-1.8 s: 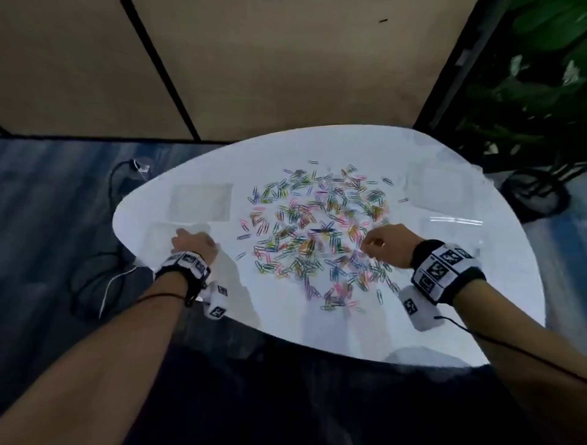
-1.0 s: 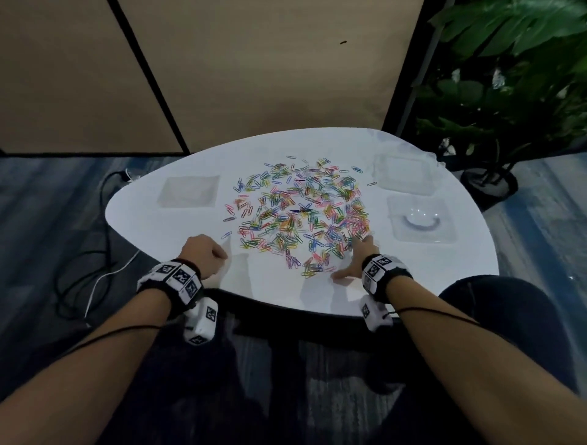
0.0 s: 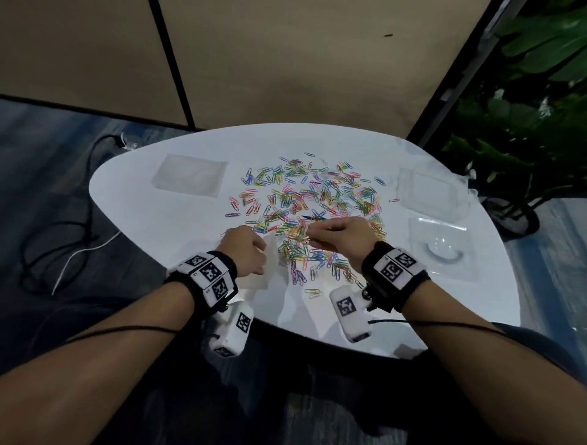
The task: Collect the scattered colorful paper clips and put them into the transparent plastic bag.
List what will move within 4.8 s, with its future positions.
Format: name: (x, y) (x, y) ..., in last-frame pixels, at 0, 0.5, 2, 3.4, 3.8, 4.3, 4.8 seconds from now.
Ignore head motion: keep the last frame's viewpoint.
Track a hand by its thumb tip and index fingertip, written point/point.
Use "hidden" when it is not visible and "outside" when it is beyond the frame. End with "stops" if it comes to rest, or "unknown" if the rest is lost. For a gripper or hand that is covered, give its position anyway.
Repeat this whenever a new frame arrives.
transparent plastic bag: (258, 274) (279, 270) (274, 263) (276, 257) (258, 258) (258, 264) (265, 274)
bunch of colorful paper clips: (309, 235) (292, 238) hidden hidden hidden hidden hidden
bunch of colorful paper clips: hidden hidden hidden hidden hidden (309, 255) (274, 247)
left hand: (261, 259)/(263, 251) (285, 241)/(289, 237) (272, 248)/(278, 241) (274, 236)/(279, 230) (250, 242)/(258, 234) (254, 247)/(262, 241) (266, 246)/(272, 240)
right hand: (311, 233)/(311, 231) (293, 247)/(293, 248) (344, 260)/(339, 261) (332, 307)/(357, 261) (301, 274)/(291, 246) (316, 255)/(313, 253) (278, 244)/(282, 247)

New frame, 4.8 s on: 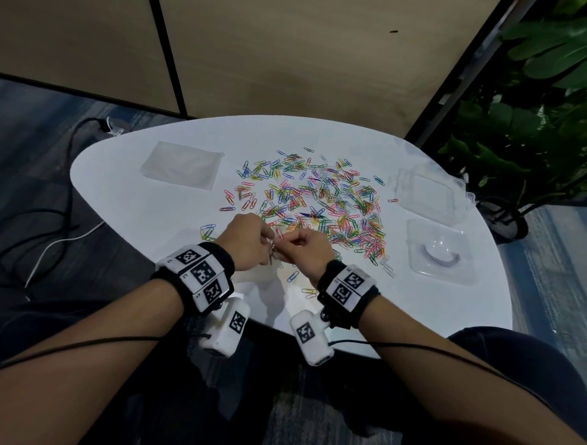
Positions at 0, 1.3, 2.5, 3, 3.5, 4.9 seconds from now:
transparent plastic bag: (261, 273) (266, 240) (259, 235) (192, 223) (221, 240) (157, 215)
left hand: (264, 243)/(270, 237) (261, 221)/(271, 213) (260, 206)/(267, 205) (187, 190)/(196, 191) (219, 219)/(224, 229) (131, 186)/(149, 184)
right hand: (276, 241)/(281, 244) (322, 252)/(322, 251) (309, 303)/(320, 268) (292, 257)/(282, 244) (303, 234)/(301, 236) (203, 233)/(195, 220)

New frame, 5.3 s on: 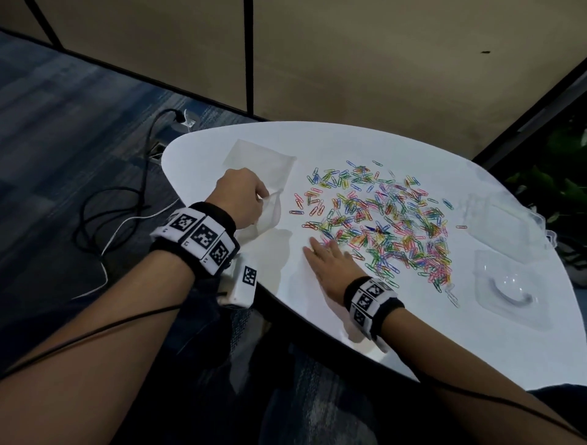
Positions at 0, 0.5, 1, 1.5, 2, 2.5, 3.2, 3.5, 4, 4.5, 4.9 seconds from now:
transparent plastic bag: (265, 217) (289, 238) (301, 247) (306, 226) (300, 231) (300, 233) (300, 253) (302, 253) (310, 235) (310, 237) (313, 240)
bunch of colorful paper clips: hidden (342, 239) (314, 228) hidden hidden hidden hidden hidden hidden hidden hidden
bunch of colorful paper clips: hidden hidden hidden hidden hidden (350, 231) (313, 229) (310, 232) hidden hidden hidden
bunch of colorful paper clips: hidden hidden hidden hidden hidden hidden hidden hidden (371, 245) (370, 241) (350, 219)
left hand: (254, 199)/(267, 196) (280, 222)/(291, 220) (308, 219)/(315, 218) (293, 208)/(307, 211) (286, 214)/(299, 215) (287, 215)/(300, 215) (303, 226)/(311, 229) (301, 223)/(313, 224) (298, 221)/(306, 218) (297, 224)/(307, 222) (299, 225)/(309, 226)
right hand: (325, 269)/(306, 245) (348, 238)/(345, 237) (318, 229)/(320, 221) (344, 220)/(330, 217) (345, 256)/(334, 236) (353, 230)/(353, 230) (301, 241)/(301, 241) (313, 231)/(303, 232) (365, 250)/(370, 228) (374, 241)/(369, 242) (358, 218)/(352, 213)

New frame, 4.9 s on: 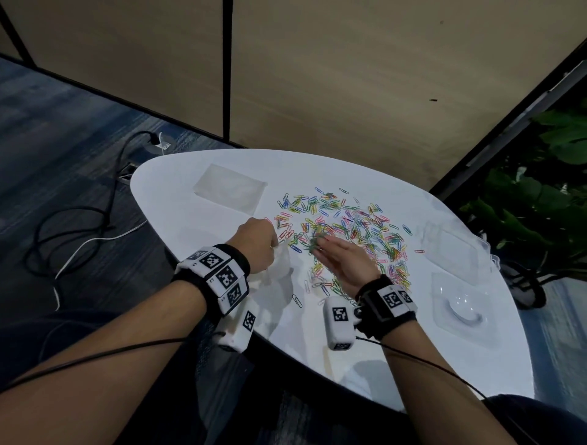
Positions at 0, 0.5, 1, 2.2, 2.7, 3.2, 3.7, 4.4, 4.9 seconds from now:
transparent plastic bag: (279, 262) (268, 274) (274, 260) (280, 265) (275, 268) (278, 260) (278, 264) (282, 267) (288, 262)
bunch of colorful paper clips: (315, 242) (279, 250) hidden hidden hidden hidden hidden hidden hidden
bunch of colorful paper clips: hidden hidden hidden hidden hidden (353, 292) (337, 270) (289, 255) hidden
left hand: (266, 248)/(276, 249) (269, 249)/(280, 247) (261, 243)/(273, 242) (270, 248)/(278, 248) (274, 245)/(284, 244) (268, 248)/(277, 245) (267, 248)/(278, 248) (277, 248)/(284, 250) (278, 246)/(289, 242)
right hand: (321, 241)/(317, 237) (281, 259)/(273, 257) (310, 256)/(298, 250) (336, 246)/(334, 248) (289, 251)/(280, 243) (347, 307)/(366, 283) (344, 275)/(340, 277) (295, 252)/(292, 251) (310, 253)/(303, 247)

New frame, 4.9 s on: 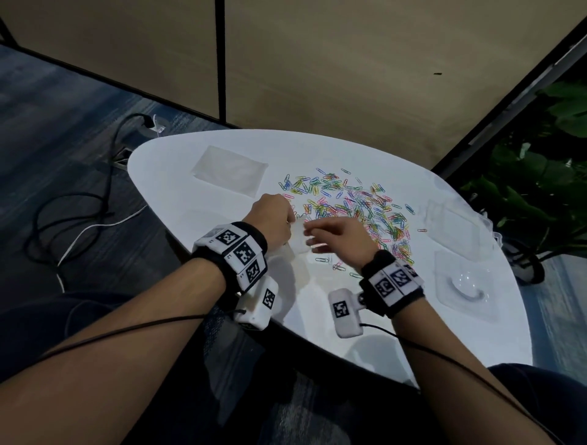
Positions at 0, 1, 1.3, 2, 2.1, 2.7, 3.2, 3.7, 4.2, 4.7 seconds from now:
transparent plastic bag: (293, 242) (286, 245) (287, 245) (282, 252) (283, 253) (288, 236) (289, 240) (287, 239) (280, 250) (287, 236)
bunch of colorful paper clips: hidden (332, 240) (352, 238) (291, 229) (291, 229) hidden hidden hidden hidden hidden
bunch of colorful paper clips: hidden hidden hidden hidden hidden hidden (342, 235) (345, 219) (286, 227) hidden
left hand: (283, 227)/(294, 222) (275, 231)/(286, 227) (276, 230)/(287, 229) (282, 223)/(292, 222) (282, 224)/(293, 224) (274, 217)/(288, 215) (279, 223)/(288, 218) (278, 224)/(290, 223) (277, 227)/(290, 226) (273, 220)/(285, 222)
right hand: (314, 233)/(307, 227) (339, 241)/(334, 241) (352, 235)/(350, 239) (289, 237)/(288, 231) (292, 235)/(289, 226) (316, 266)/(301, 246) (351, 253)/(344, 248) (349, 217)/(348, 214) (291, 236)/(285, 240) (313, 276)/(307, 249)

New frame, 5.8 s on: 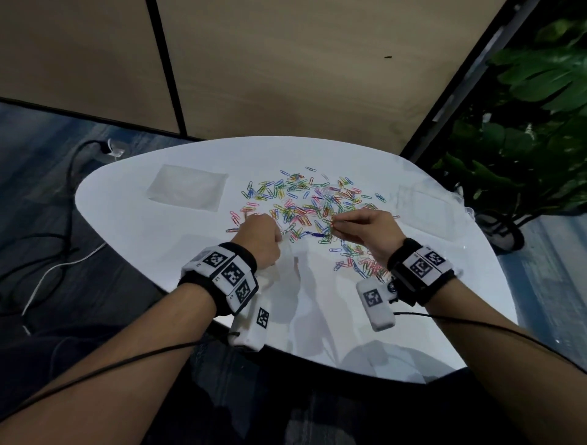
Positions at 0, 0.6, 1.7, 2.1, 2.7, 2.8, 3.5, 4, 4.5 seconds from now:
transparent plastic bag: (282, 260) (320, 266) (318, 258) (328, 269) (319, 256) (316, 255) (308, 257) (312, 264) (310, 255)
bunch of colorful paper clips: hidden hidden (384, 241) (343, 249) (322, 255) (320, 255) (311, 258) (319, 263) (312, 257)
left hand: (270, 245)/(280, 242) (318, 237)/(329, 239) (310, 237)/(318, 239) (327, 245)/(334, 245) (309, 232)/(318, 231) (306, 236)/(315, 232) (294, 238)/(307, 238) (308, 240)/(317, 238) (297, 236)/(309, 239)
right hand: (337, 227)/(337, 221) (337, 250)/(321, 246) (385, 239)/(380, 239) (347, 251)/(345, 249) (359, 233)/(343, 230) (379, 247)/(372, 233) (375, 255)/(376, 258) (326, 243)/(325, 242) (368, 287)/(385, 255)

